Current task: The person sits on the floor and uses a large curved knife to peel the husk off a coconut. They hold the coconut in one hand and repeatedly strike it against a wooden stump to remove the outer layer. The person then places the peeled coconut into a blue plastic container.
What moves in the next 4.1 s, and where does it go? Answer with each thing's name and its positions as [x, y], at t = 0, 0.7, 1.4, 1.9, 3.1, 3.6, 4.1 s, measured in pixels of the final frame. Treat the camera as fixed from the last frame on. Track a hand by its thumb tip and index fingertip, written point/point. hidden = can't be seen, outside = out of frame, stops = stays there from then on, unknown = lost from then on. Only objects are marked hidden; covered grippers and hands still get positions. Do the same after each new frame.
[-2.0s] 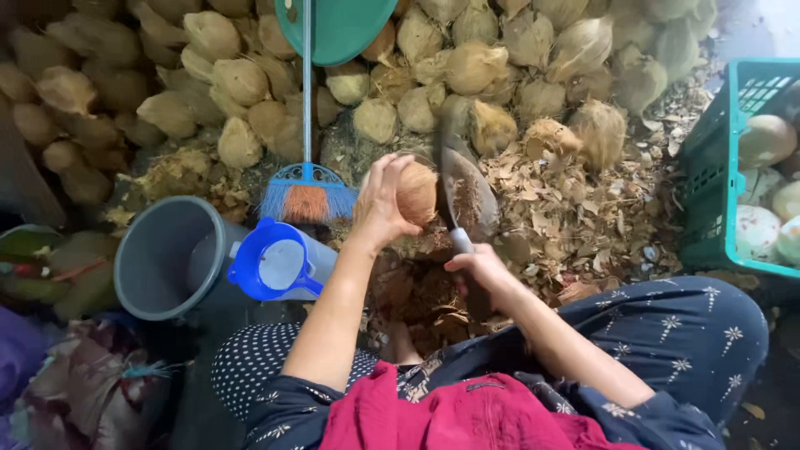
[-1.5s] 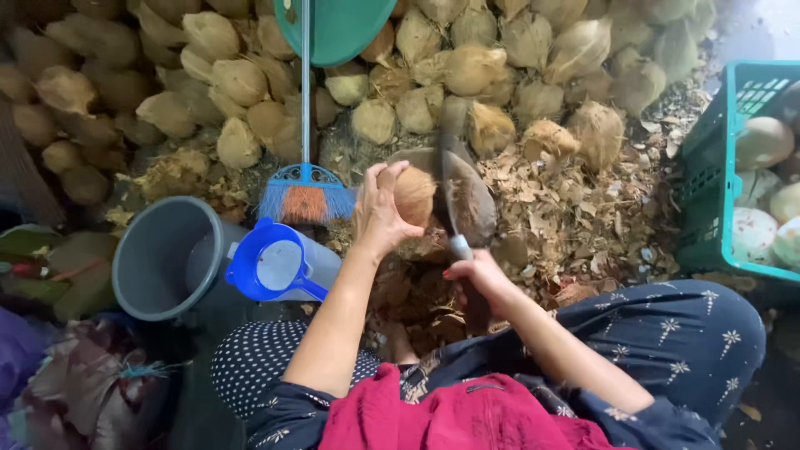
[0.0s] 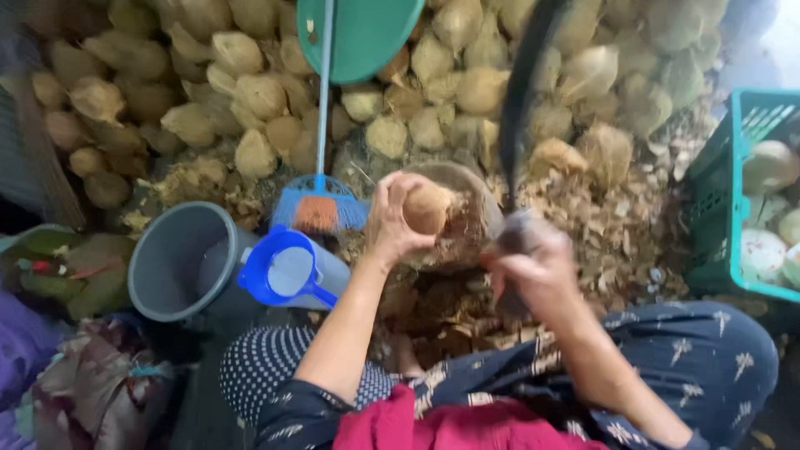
brown dehusked coconut: [424, 209] [425, 213] [424, 212] [426, 215] [414, 220] [365, 210] [356, 214]
large curved knife: [510, 169] [483, 223] [508, 195] [490, 187] [449, 227] [451, 228] [425, 218]
left hand: [435, 240]/[420, 182] [431, 246]/[426, 190] [435, 246]/[422, 184] [442, 246]/[419, 186] [433, 256]/[406, 192] [342, 222]/[334, 202] [373, 217]/[329, 193]
right hand: [484, 253]/[493, 248] [475, 269]/[473, 268] [477, 259]/[483, 267] [471, 259]/[483, 259] [455, 283]/[461, 276] [463, 280]/[468, 276] [446, 260]/[458, 239]

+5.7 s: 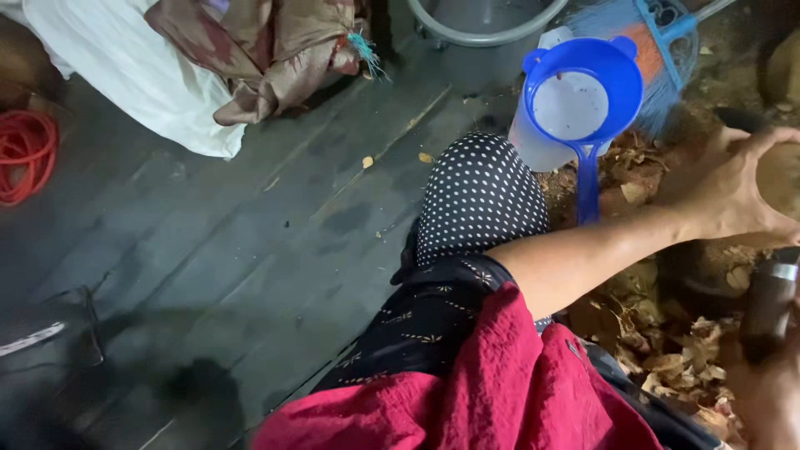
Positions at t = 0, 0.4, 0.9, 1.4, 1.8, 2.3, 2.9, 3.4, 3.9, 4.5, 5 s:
brown dehusked coconut: [781, 181] [790, 204] [791, 90] [752, 135] outside outside outside outside outside outside outside
large curved knife: [781, 262] [788, 272] outside [723, 282] outside outside outside outside outside outside outside
left hand: outside [786, 243]/outside outside/[784, 46] [766, 106]/[771, 93] outside [798, 283]/outside [795, 284]/outside outside outside outside outside
right hand: [726, 336]/[768, 308] [740, 325]/outside [732, 363]/[761, 341] [729, 400]/[750, 372] [763, 390]/[789, 363] [727, 356]/[758, 347] [788, 372]/outside [769, 369]/[791, 363] [781, 373]/outside outside outside

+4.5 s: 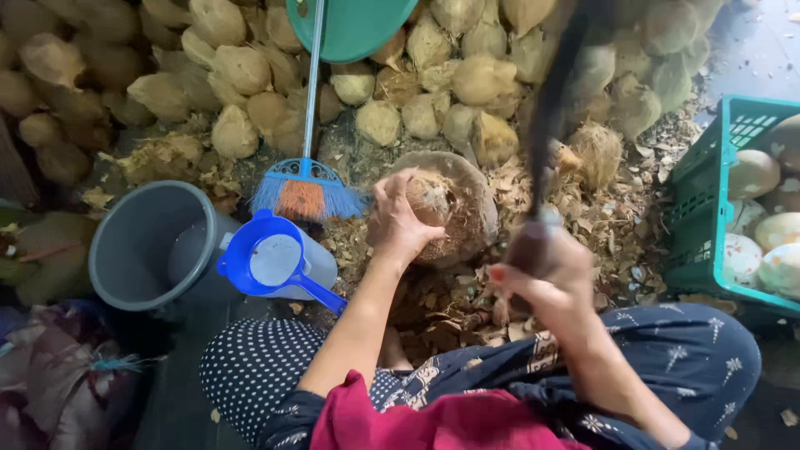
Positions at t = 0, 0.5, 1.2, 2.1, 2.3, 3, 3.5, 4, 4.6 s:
large curved knife: [540, 175] [594, 149] [462, 211] [460, 212] [493, 186] [476, 221] [456, 214] [477, 193] [587, 170]
right hand: [489, 274]/[496, 264] [496, 272]/[515, 264] [466, 292]/[469, 283] [462, 287]/[470, 285] [476, 282]/[484, 276] [457, 288]/[466, 287] [456, 288]/[464, 286] [468, 277]/[477, 262] [481, 273]/[498, 269]

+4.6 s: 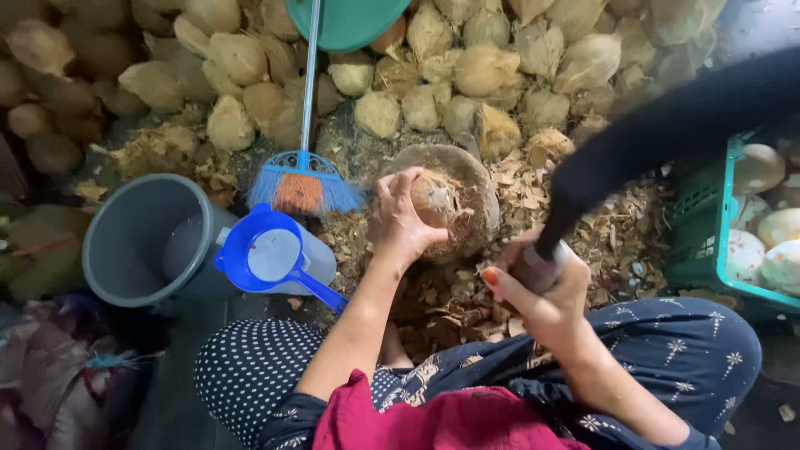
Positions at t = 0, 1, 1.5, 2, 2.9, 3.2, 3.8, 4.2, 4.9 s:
large curved knife: [594, 169] [564, 184] [478, 223] [497, 195] [450, 213] [475, 193] [485, 187] [457, 214] [468, 205]
right hand: [483, 272]/[501, 269] [473, 263]/[488, 264] [455, 279]/[465, 276] [462, 276]/[473, 267] [445, 285]/[453, 283] [459, 278]/[470, 266] [464, 282]/[470, 274] [455, 293]/[459, 280] [465, 278]/[472, 265]

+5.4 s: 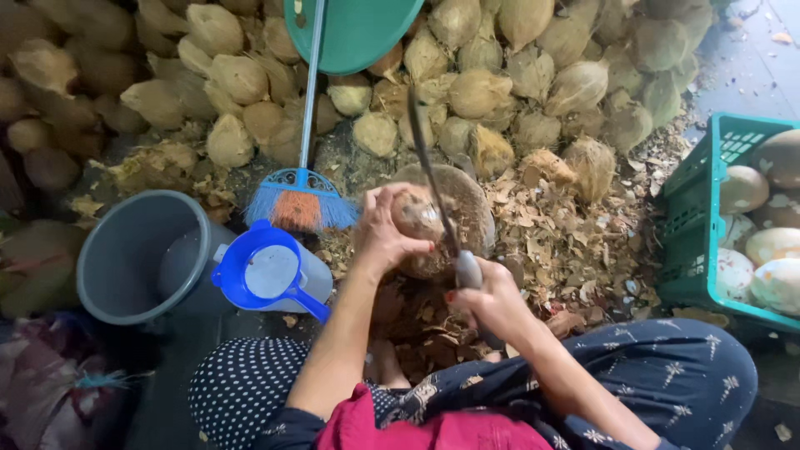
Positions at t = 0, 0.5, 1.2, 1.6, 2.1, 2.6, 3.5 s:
large curved knife: [448, 225] [466, 206] [446, 225] [461, 230] [456, 222] [462, 221] [477, 209]
right hand: [450, 294]/[459, 289] [453, 285]/[466, 278] [446, 292]/[455, 291] [453, 297]/[463, 287] [449, 291]/[462, 285] [452, 286]/[457, 277] [462, 280]/[479, 275]

